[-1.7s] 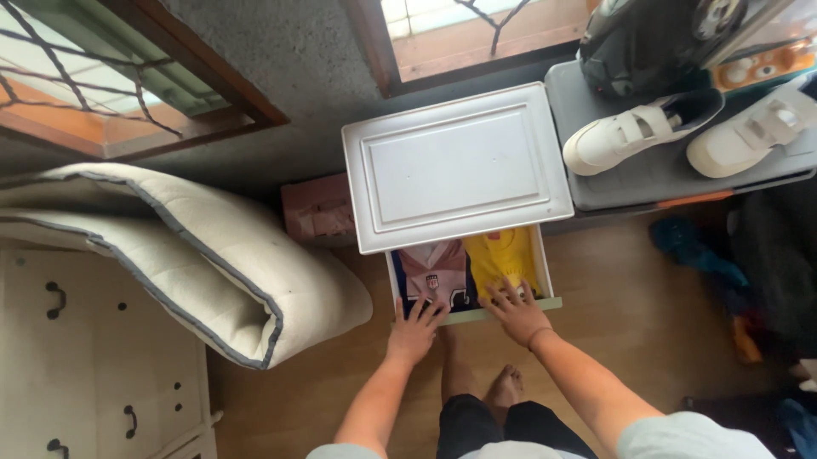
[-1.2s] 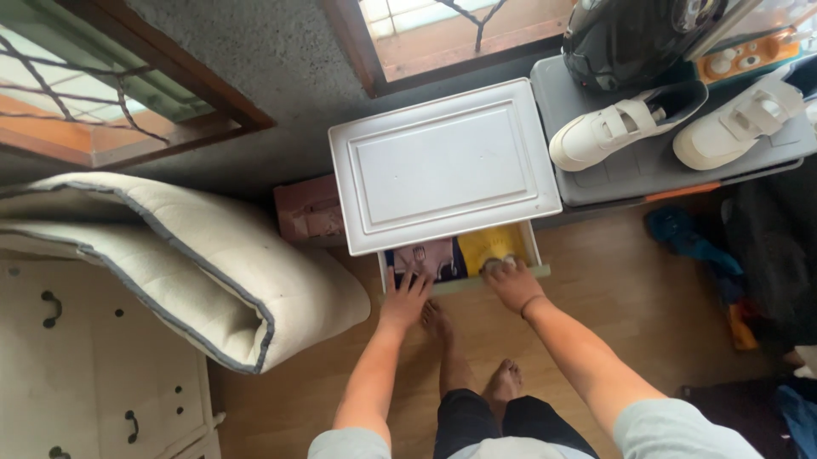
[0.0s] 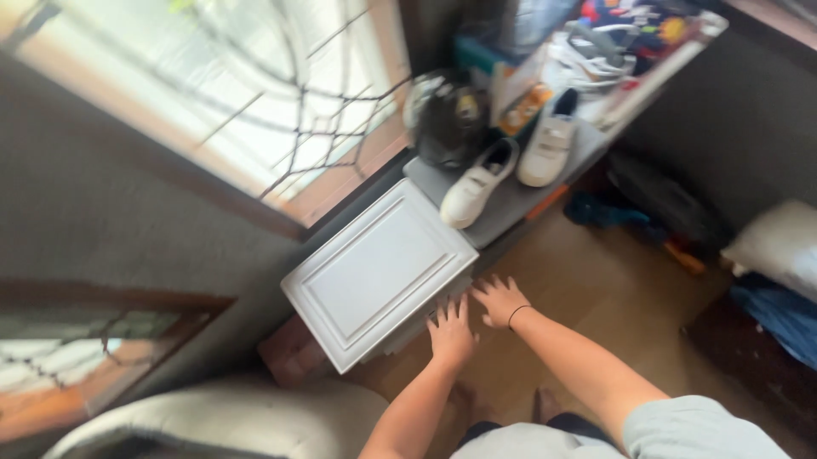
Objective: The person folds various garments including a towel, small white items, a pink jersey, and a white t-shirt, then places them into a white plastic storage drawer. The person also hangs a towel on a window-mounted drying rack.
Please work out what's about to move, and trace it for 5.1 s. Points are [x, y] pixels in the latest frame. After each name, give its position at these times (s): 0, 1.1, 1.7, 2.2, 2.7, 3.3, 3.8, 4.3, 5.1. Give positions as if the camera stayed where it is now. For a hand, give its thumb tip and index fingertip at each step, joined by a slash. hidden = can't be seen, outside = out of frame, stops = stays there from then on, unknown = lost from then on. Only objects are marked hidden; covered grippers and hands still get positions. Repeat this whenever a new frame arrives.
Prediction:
white t-shirt with navy sleeves: hidden outside outside outside outside outside [744, 217] [598, 281] [457, 297]
left hand: [477, 337]/[462, 294] outside outside outside outside outside outside [662, 293]/[672, 274] [442, 359]/[421, 348]
right hand: [486, 319]/[470, 286] outside outside outside outside outside outside [756, 313]/[730, 263] [544, 269]/[536, 239]

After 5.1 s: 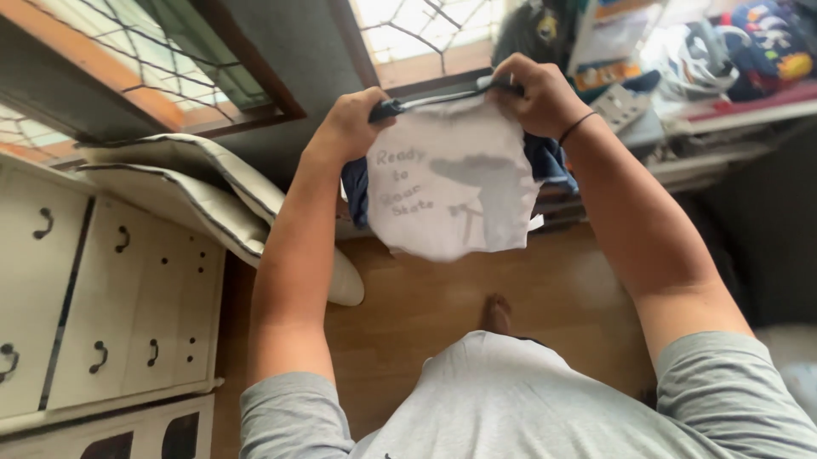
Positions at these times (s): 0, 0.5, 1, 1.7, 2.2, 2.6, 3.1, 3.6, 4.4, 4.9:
white t-shirt with navy sleeves: [449, 176] [415, 89] [415, 140] [420, 165] [415, 164] [402, 166] [400, 158] [406, 165] [404, 159] [416, 139]
left hand: [396, 121]/[387, 107] [331, 20]/[334, 14] [330, 137]/[340, 127] [388, 135]/[389, 133] [405, 119]/[404, 119] [403, 110]/[411, 118] [397, 101]/[408, 103] [395, 100]/[407, 110] [397, 89]/[404, 93] [339, 82]/[354, 80]
right hand: [492, 99]/[499, 78] [478, 7]/[481, 0] [418, 165]/[410, 153] [447, 99]/[455, 87] [428, 109]/[434, 105] [423, 114]/[417, 115] [399, 107]/[402, 99] [400, 96]/[400, 95] [403, 91]/[402, 94] [459, 54]/[446, 54]

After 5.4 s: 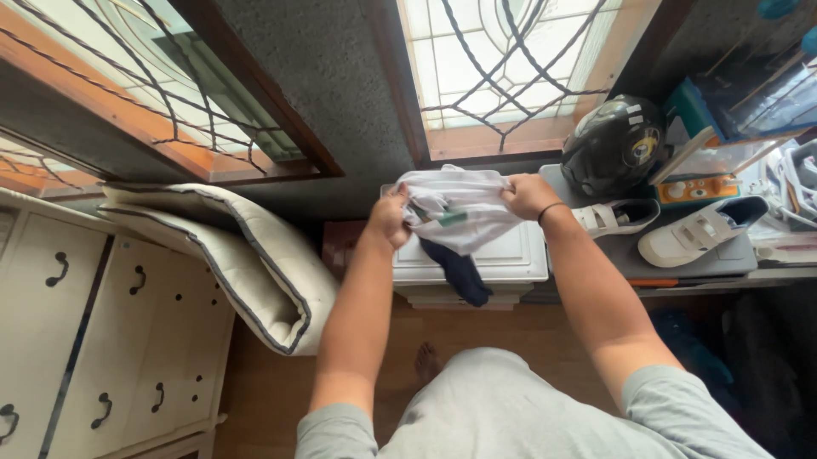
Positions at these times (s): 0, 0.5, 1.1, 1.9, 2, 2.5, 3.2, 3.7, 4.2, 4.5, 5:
white t-shirt with navy sleeves: [460, 217] [465, 215] [470, 219] [472, 213] [474, 214] [481, 220] [482, 219] [485, 225] [473, 236] [468, 237] [475, 236]
left hand: [400, 180]/[417, 180] [424, 205]/[438, 201] [441, 197]/[443, 199] [445, 187]/[454, 187] [436, 189]/[450, 185] [467, 203]/[456, 204] [430, 183]/[437, 191] [458, 194]/[461, 197] [449, 183]/[454, 186] [444, 182]/[444, 183] [458, 202]/[461, 196]
right hand: [502, 189]/[506, 188] [488, 200]/[487, 177] [507, 181]/[482, 172] [482, 189]/[477, 169] [485, 188]/[481, 166] [491, 187]/[483, 170] [499, 189]/[490, 176] [481, 205]/[483, 172] [476, 206]/[470, 186] [487, 190]/[477, 191] [486, 188]/[476, 190]

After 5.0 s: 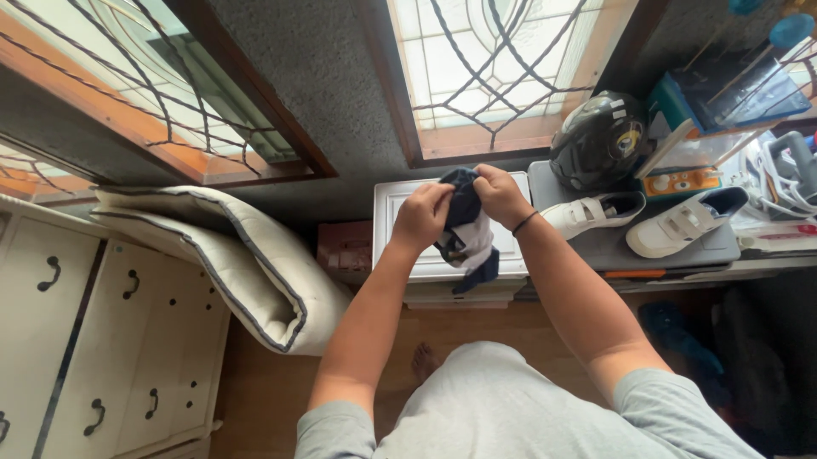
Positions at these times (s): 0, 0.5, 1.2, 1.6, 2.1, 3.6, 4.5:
left hand: [449, 196]/[451, 189] [466, 218]/[469, 215] [443, 231]/[444, 224] [443, 202]/[444, 204] [448, 190]/[443, 189] [452, 187]/[451, 164] [448, 164]/[450, 163]
right hand: [476, 183]/[466, 186] [479, 182]/[470, 180] [472, 193]/[464, 190] [482, 191]/[476, 186] [461, 208]/[456, 184] [473, 176]/[474, 164] [463, 181]/[459, 167]

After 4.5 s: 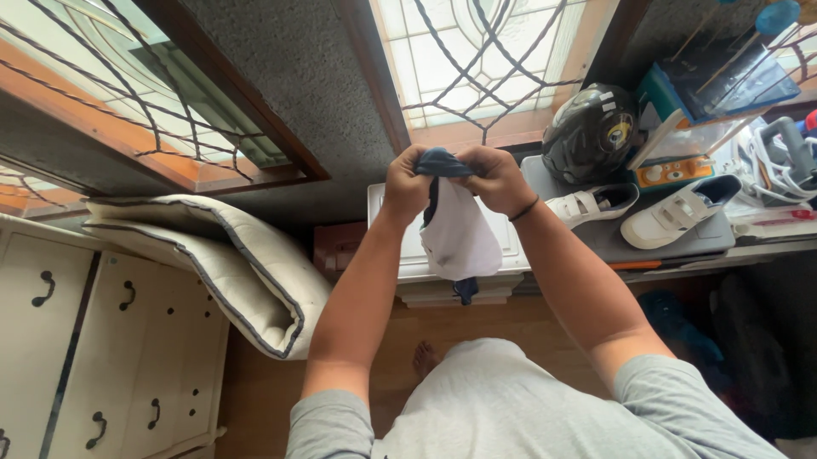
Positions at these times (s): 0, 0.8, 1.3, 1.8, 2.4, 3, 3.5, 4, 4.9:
left hand: [439, 163]/[441, 161] [428, 189]/[434, 179] [451, 200]/[452, 183] [456, 189]/[437, 188] [442, 169]/[420, 177] [441, 184]/[424, 186] [425, 205]/[427, 196] [439, 244]/[437, 243] [435, 254]/[427, 215]
right hand: [454, 179]/[451, 166] [479, 159]/[467, 166] [484, 159]/[472, 163] [465, 171]/[476, 172] [459, 197]/[462, 176] [457, 181]/[457, 174] [473, 160]/[471, 159] [457, 277]/[446, 247] [472, 195]/[468, 198]

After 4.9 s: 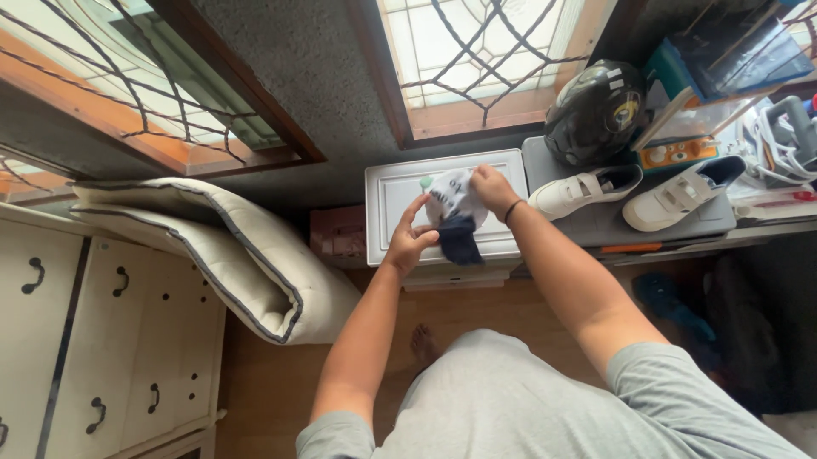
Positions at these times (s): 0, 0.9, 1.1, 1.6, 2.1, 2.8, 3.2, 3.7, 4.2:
left hand: [435, 236]/[425, 197] [430, 162]/[432, 153] [430, 156]/[433, 149] [424, 157]/[422, 151] [431, 165]/[436, 164] [420, 166]/[435, 167] [434, 162]/[439, 160] [447, 181]/[434, 163] [426, 166]/[434, 162]
right hand: [471, 176]/[466, 179] [460, 172]/[475, 153] [457, 171]/[460, 162] [471, 162]/[464, 160] [464, 163]/[467, 153] [463, 188]/[463, 181] [456, 180]/[461, 173] stops

